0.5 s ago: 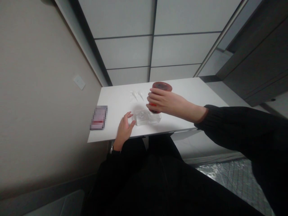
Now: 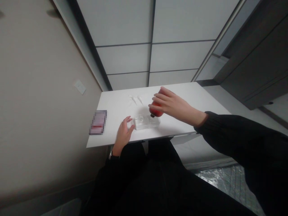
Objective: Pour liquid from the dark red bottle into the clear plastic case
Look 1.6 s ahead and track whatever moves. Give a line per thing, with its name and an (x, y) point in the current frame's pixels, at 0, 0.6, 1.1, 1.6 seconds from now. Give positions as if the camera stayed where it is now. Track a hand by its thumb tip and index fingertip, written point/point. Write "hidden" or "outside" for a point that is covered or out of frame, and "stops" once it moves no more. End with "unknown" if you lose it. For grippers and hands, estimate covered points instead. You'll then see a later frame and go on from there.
dark red bottle: (158, 105) (169, 110) stops
black bottle cap: hidden (158, 100) (158, 100) (161, 92)
right hand: (161, 105)/(150, 107) (164, 116)/(170, 102) (170, 97)/(166, 93) (160, 95)/(159, 93)

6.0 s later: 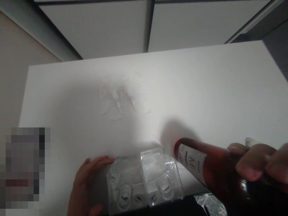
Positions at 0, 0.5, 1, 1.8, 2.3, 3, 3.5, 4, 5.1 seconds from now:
black bottle cap: (266, 186) (274, 204) outside stops
white pump head: (115, 98) (115, 98) (115, 98) (97, 94) outside (123, 191) (124, 187) (124, 184) (124, 175)
left hand: (96, 205)/(105, 164) (98, 203)/(103, 164) (78, 211)/(84, 167) (105, 99)/(98, 82) outside (136, 207)/(106, 184) (135, 202)/(120, 183) (140, 196)/(127, 179) (138, 189)/(130, 177)
right hand: outside/(273, 202) outside/(266, 213) unknown

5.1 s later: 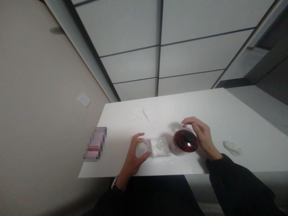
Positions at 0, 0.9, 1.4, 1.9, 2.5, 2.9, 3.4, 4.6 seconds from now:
white pump head: (142, 146) (139, 145) (139, 145) (135, 144) (133, 141) stops
white pump head: (145, 113) (145, 113) (145, 113) (145, 113) (145, 112) (151, 103) (156, 134) hidden
clear square plastic container: (144, 148) (144, 148) (142, 147) (137, 146) (135, 144) stops
left hand: (149, 151)/(145, 143) (143, 147)/(142, 144) (143, 146)/(140, 144) (141, 147)/(135, 141) (148, 110)/(143, 108) (153, 108)/(151, 102) (160, 139)/(158, 132) (162, 151)/(167, 129)

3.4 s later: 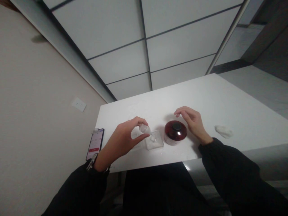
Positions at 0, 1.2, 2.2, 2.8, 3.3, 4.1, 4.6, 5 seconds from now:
white pump head: (145, 129) hidden (153, 138) stops
left hand: (149, 134)/(147, 127) (155, 143)/(156, 123) (164, 143)/(156, 134) (164, 143)/(156, 134) (163, 142)/(157, 135) (157, 140)/(154, 136) (157, 140)/(154, 136) (157, 140)/(152, 128)
right hand: (181, 111)/(176, 117) (177, 111)/(175, 116) (175, 113)/(174, 117) stops

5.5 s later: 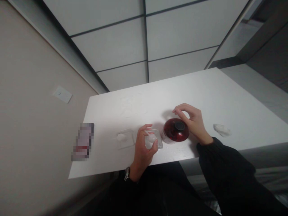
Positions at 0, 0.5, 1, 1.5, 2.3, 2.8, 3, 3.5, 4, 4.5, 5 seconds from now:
white pump head: (152, 137) (143, 134) stops
clear square plastic container: (125, 139) (125, 139) (125, 139) (129, 139) (133, 138) (134, 140) (134, 139) (134, 138) (134, 134) (124, 135) (124, 135)
clear square plastic container: (153, 139) (153, 139) (153, 139) (141, 136) (142, 133) (144, 134) (144, 134) (144, 135) (145, 132) (137, 135) (136, 135)
thin white wet wipe: (131, 103) (131, 103) (131, 103) (131, 103) (131, 103) (132, 106) (131, 108) (152, 113) (194, 135) (156, 149) (162, 147)
left hand: (154, 140)/(153, 135) (159, 143)/(143, 126) (154, 144)/(158, 139) (138, 147)/(125, 119) (144, 146)/(133, 113) (141, 147)/(135, 115) (141, 146)/(136, 115) (139, 147)/(136, 118) (139, 142)/(136, 118) (131, 144)/(125, 121) (130, 144)/(124, 120)
right hand: (176, 111)/(174, 116) (175, 111)/(174, 116) (172, 113)/(172, 117) (150, 102)/(150, 102) (142, 109)/(136, 100) (136, 108)/(126, 105) (142, 110)/(131, 112) (165, 116)/(157, 119) (202, 143)/(190, 137) (166, 160)/(151, 154) (180, 157)/(164, 153)

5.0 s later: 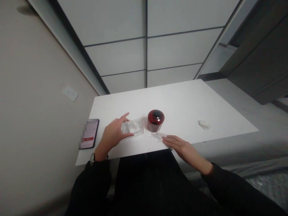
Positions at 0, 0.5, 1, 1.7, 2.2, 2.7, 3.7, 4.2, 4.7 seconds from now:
clear square plastic container: (126, 128) (128, 130) (132, 131) stops
clear square plastic container: (137, 127) (138, 127) (142, 127) (146, 127) stops
thin white wet wipe: (159, 137) (154, 111) (130, 106) stops
left hand: (132, 133)/(128, 114) (132, 135)/(130, 114) (135, 135)/(135, 112) (137, 133)/(124, 110) (136, 133)/(133, 123) (138, 135)/(131, 124) stops
right hand: (173, 145)/(160, 141) (158, 115)/(156, 118) (134, 103)/(132, 104) (156, 120)/(157, 116) (159, 120)/(158, 118) stops

